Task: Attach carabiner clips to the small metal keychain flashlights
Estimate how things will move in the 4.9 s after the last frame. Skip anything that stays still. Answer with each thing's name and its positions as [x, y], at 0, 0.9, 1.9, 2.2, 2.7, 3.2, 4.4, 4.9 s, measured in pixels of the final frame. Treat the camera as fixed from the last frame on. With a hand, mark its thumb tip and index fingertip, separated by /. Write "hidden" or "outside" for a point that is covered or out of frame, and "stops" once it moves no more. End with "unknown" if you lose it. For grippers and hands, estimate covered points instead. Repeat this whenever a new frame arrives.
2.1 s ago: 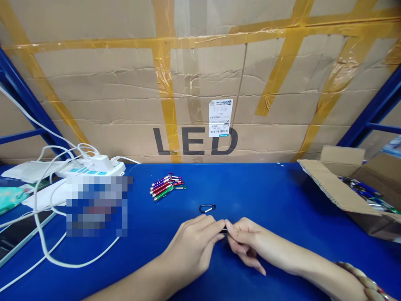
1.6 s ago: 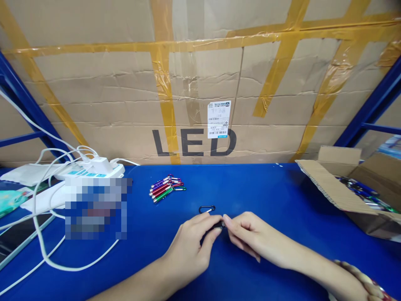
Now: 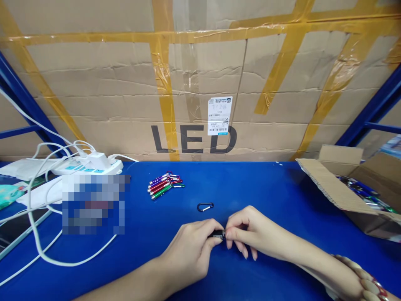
black keychain flashlight: [217, 234] [216, 229] [221, 236] [221, 234] [219, 231] [215, 229] [209, 225] [208, 223]
left hand: [217, 236]/[226, 241] [217, 232]/[223, 238] [219, 234]/[226, 244] [218, 231]/[228, 240] [217, 230]/[229, 238] [219, 227]/[229, 231] [218, 225]/[226, 221] [218, 221]/[224, 225]
right hand: [219, 233]/[228, 250] [221, 221]/[225, 245] [220, 238]/[226, 254] [220, 239]/[227, 255] [223, 232]/[227, 250] [220, 224]/[223, 247] [218, 219]/[224, 223] [230, 217]/[222, 221]

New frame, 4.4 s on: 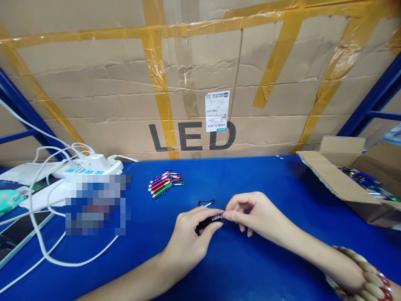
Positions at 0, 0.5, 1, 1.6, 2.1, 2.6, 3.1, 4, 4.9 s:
black keychain flashlight: [211, 221] [209, 220] [214, 230] [212, 227] [211, 224] [218, 212] hidden hidden hidden
green keychain flashlight: [162, 191] [162, 191] [162, 191] [162, 191] [162, 191] [162, 191] [162, 191] [162, 191] [170, 199]
left hand: [219, 220]/[227, 216] [219, 216]/[225, 220] [226, 232]/[226, 234] [222, 228]/[219, 231] [224, 224]/[220, 216] [223, 227]/[215, 198] [210, 213]/[218, 207] [175, 183]/[170, 172] [148, 163]/[163, 161]
right hand: [218, 214]/[225, 218] [231, 213]/[223, 217] [225, 222]/[228, 225] [220, 225]/[225, 227] [220, 217]/[219, 213] [228, 201]/[221, 201] [386, 167]/[374, 171] [240, 208]/[233, 212] [178, 210]/[171, 197]

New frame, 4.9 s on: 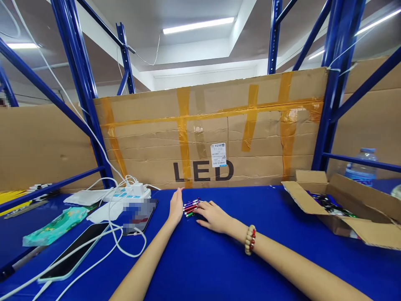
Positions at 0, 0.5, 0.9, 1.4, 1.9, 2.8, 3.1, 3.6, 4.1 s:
green keychain flashlight: [190, 215] [213, 222] [221, 216] [227, 214] [226, 217] [223, 219] stops
left hand: [178, 187]/[185, 187] [205, 200]/[210, 206] [218, 214]/[217, 219] [214, 206]/[217, 210] stops
right hand: [197, 220]/[192, 212] [218, 221]/[211, 223] [220, 217]/[213, 219] [221, 213]/[214, 208] [219, 218]/[213, 216] [218, 219]/[211, 218] [219, 223]/[212, 221] [219, 224]/[212, 225] [218, 226]/[212, 222]

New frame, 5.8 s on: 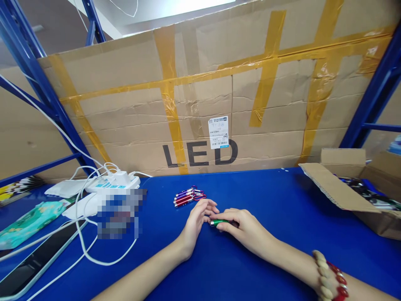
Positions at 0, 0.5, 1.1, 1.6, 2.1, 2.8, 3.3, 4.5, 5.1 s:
green keychain flashlight: [223, 223] [217, 222] [252, 189] stops
red keychain flashlight: [184, 202] [184, 202] [190, 207] [217, 224] [221, 221] [224, 225] [224, 227] [221, 222] [222, 224]
left hand: [209, 202]/[215, 206] [200, 196]/[206, 199] [187, 207]/[190, 207] [216, 215]/[222, 225] [220, 213]/[215, 214] [210, 206]/[214, 208] stops
right hand: [215, 224]/[206, 218] [218, 217]/[209, 219] [255, 188]/[247, 186] [216, 226]/[211, 221] [219, 222]/[215, 227] [217, 230]/[215, 230] [216, 230]/[213, 230] [217, 226]/[211, 224] [215, 229]/[212, 225]

